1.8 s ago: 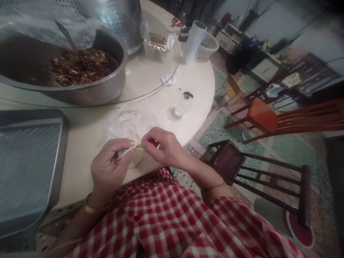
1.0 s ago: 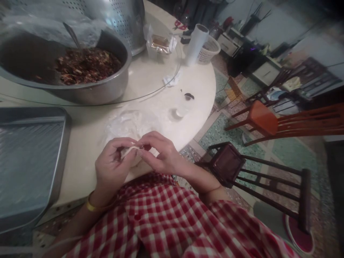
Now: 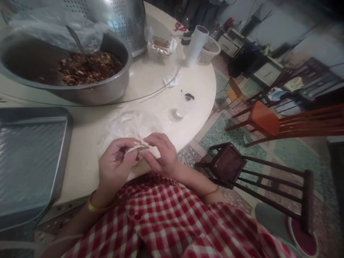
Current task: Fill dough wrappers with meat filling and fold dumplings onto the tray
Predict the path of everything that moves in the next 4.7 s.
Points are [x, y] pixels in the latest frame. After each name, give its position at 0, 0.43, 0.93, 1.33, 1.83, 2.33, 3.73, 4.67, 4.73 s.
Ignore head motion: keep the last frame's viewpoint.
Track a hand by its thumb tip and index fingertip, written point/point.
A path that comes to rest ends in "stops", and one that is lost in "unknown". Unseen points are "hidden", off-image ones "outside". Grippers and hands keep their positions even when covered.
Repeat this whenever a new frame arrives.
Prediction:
left hand: [137, 148]/[136, 147] [137, 146]/[135, 145] [143, 150]/[146, 147] [142, 154]/[143, 150] [142, 152]/[148, 146] [140, 151]/[145, 143] [137, 146]/[137, 146] [138, 150]/[142, 145] [138, 150]/[142, 147]

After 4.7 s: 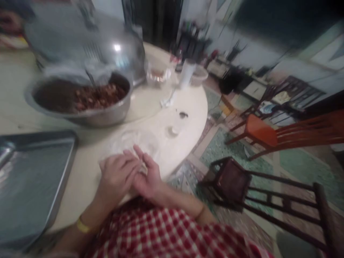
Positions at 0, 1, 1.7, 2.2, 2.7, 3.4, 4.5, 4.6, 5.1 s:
folded dumpling: [142, 168] [139, 165] [136, 165] [130, 167] [133, 170] [133, 178] [138, 178] stops
left hand: [137, 168]/[141, 164] [128, 165]/[129, 164] [127, 169]/[125, 164] [126, 171]/[125, 159] [128, 171]/[130, 163] [136, 178]/[137, 172] [137, 175]/[143, 174] [139, 176]/[143, 174] [140, 179]/[143, 176]
right hand: [141, 155]/[135, 149] [143, 149]/[136, 143] [142, 150]/[134, 142] [139, 151]/[128, 144] [138, 155]/[123, 148] [136, 160]/[121, 153] [136, 158]/[121, 160] [136, 158]/[122, 161] [138, 158]/[118, 160]

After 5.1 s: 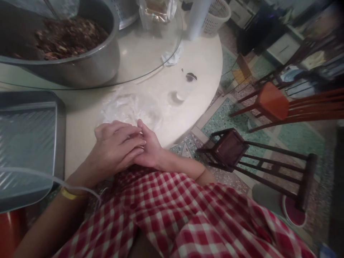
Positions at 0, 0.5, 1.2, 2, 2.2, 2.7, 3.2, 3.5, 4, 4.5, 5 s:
folded dumpling: [136, 146] [134, 145] [130, 142] [114, 147] [99, 153] [92, 152] [90, 151] [89, 151] [85, 158] [36, 119] [55, 112]
left hand: [139, 147]/[143, 144] [131, 145]/[130, 135] [119, 147]/[113, 145] [100, 151]/[100, 142] [79, 155]/[85, 151] [70, 159]/[77, 158] [69, 159]/[68, 162] [70, 159]/[68, 158] [63, 160]/[77, 155] [20, 112]/[26, 118] [44, 107]/[50, 110]
right hand: [135, 126]/[111, 126] [140, 123]/[116, 119] [140, 117]/[118, 113] [122, 123]/[97, 118] [104, 124]/[77, 123] [96, 124]/[68, 123] [99, 123]/[71, 121] [96, 124]/[68, 121] [84, 132]/[52, 128] [119, 108]/[100, 105] [121, 105]/[105, 104]

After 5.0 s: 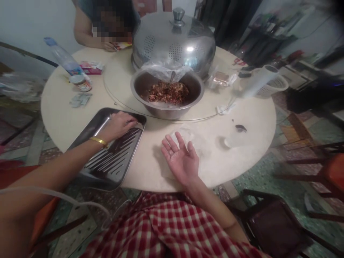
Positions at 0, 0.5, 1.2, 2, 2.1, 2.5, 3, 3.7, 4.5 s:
left hand: [136, 122]/[135, 123] [130, 119]/[132, 117] [135, 121]/[132, 121] [137, 123]/[135, 120] [136, 123]/[136, 119] [138, 122]/[139, 122] [138, 121]/[139, 121] [141, 123]/[143, 124] [133, 121]/[136, 119]
right hand: [188, 138]/[177, 134] [196, 142]/[185, 137] [212, 151]/[201, 144] [211, 152]/[200, 145] stops

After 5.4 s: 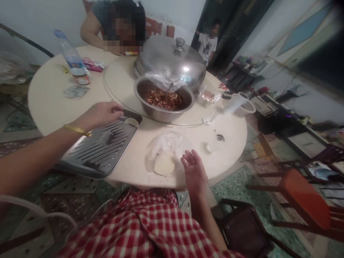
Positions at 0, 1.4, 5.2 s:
round dough wrapper: [164, 165] [166, 164] [166, 129]
left hand: [124, 115]/[123, 114] [168, 157]/[164, 159] [159, 122]/[168, 113]
right hand: [198, 159]/[193, 152] [174, 161]/[170, 155] unknown

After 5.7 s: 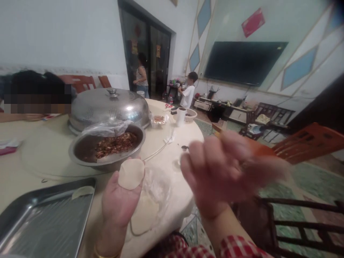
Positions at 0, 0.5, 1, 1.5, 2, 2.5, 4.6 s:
round dough wrapper: [131, 174] [131, 180] [123, 177] [122, 178] [121, 177] [123, 178] hidden
metal spoon: [116, 134] [125, 133] [107, 133] [94, 146] [97, 146] [98, 149] [106, 150]
left hand: [118, 173]/[126, 158] [122, 180]/[126, 164] [115, 175]/[122, 165] [114, 176]/[119, 164] [114, 175]/[118, 165] [117, 175]/[120, 162] unknown

